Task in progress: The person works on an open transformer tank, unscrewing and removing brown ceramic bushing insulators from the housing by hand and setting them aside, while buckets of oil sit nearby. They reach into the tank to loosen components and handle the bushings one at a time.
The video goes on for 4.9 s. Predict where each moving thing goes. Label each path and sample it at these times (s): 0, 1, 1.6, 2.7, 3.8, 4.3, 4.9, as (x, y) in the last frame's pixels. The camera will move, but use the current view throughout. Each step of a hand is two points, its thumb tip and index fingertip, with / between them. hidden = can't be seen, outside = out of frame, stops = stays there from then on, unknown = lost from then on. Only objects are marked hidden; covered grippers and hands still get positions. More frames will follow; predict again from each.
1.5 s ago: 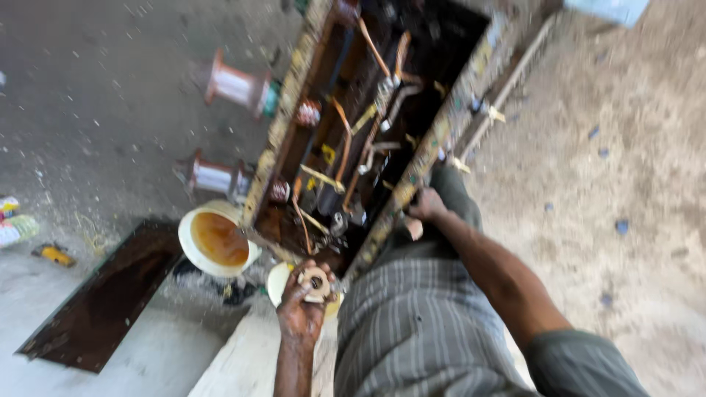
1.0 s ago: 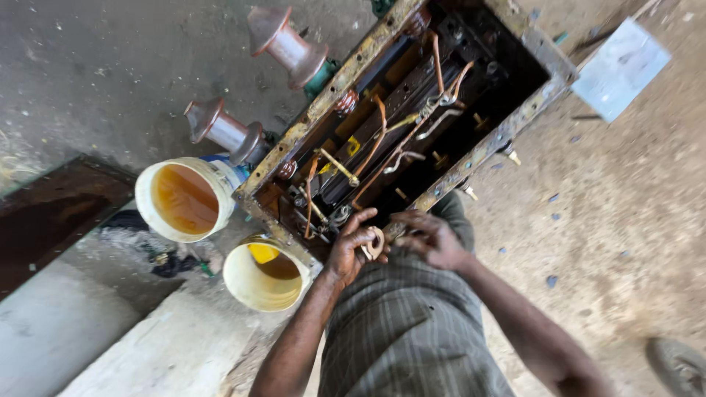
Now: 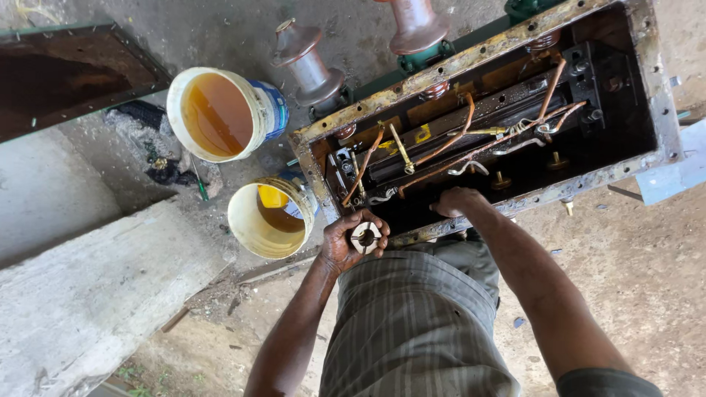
grooved ceramic ring: (365, 237) (432, 197) hidden hidden hidden hidden hidden
small brown bushing with brass stud: hidden (463, 236) (463, 236) (463, 235) (455, 231) (443, 230) (450, 231)
left hand: (356, 216)/(376, 224) (444, 188)/(437, 187) (458, 201)/(461, 197) (455, 203)/(455, 198) (454, 204)/(452, 195) (426, 203)/(426, 196) (423, 198)/(421, 193)
right hand: (429, 204)/(446, 202) (497, 218)/(498, 212) (488, 236)/(490, 232) (460, 241)/(464, 235) (463, 240)/(466, 237) (461, 244)/(457, 239) (459, 247)/(456, 243)

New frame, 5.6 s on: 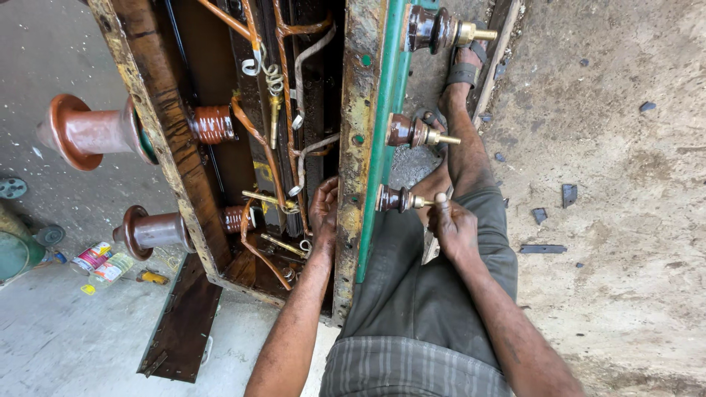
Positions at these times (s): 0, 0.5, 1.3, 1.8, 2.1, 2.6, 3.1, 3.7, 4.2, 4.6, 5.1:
left hand: (343, 193)/(337, 177) (345, 195)/(344, 175) (353, 196)/(350, 177) (347, 193)/(349, 176) (347, 194)/(349, 176) (348, 195)/(350, 177) (350, 197)/(353, 178) (350, 198)/(355, 183) stops
right hand: (438, 200)/(432, 215) (428, 212)/(435, 197) (432, 204)/(428, 201) (438, 195)/(424, 217) (435, 198)/(425, 216) (440, 200)/(421, 219) (428, 209)/(426, 206) (428, 202)/(426, 207) (426, 205)/(424, 206) (426, 206)/(425, 218) (431, 201)/(424, 221)

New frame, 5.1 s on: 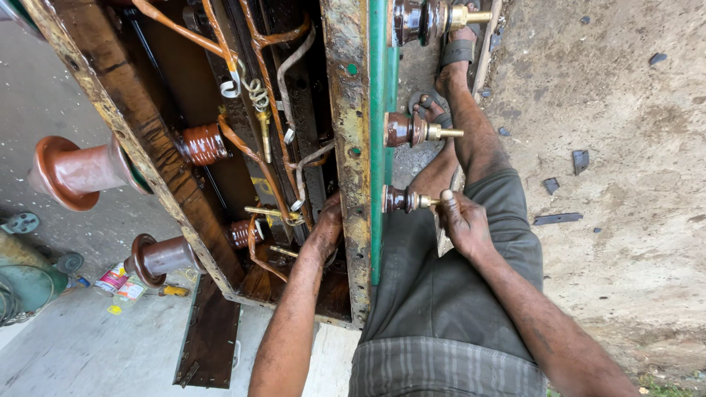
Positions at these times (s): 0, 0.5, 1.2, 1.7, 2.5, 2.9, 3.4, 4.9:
left hand: (352, 196)/(362, 186) (344, 210)/(364, 195) (354, 204)/(355, 177) (379, 202)/(374, 172) (383, 195)/(366, 162) (347, 173)/(371, 175) (366, 171)/(378, 182) (355, 145)/(369, 143)
right hand: (445, 193)/(439, 214) (440, 195)/(434, 202) (440, 182)/(446, 155) (412, 203)/(420, 198) (454, 179)/(454, 161) (440, 193)/(443, 179) (447, 183)/(449, 171) (385, 152)/(388, 139)

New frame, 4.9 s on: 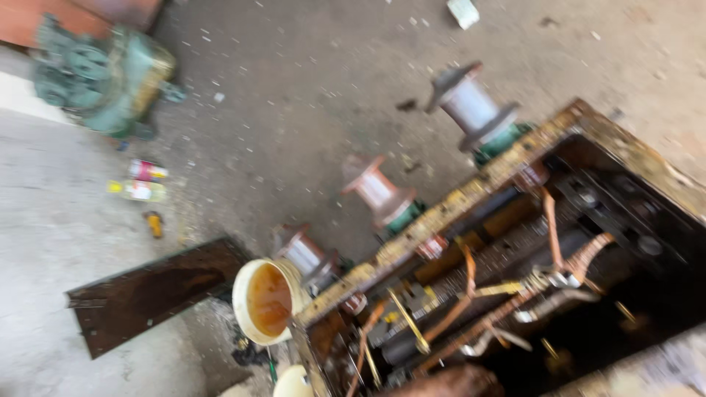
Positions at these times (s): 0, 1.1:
left hand: (498, 381)/(501, 388) outside
right hand: outside/(500, 392) outside

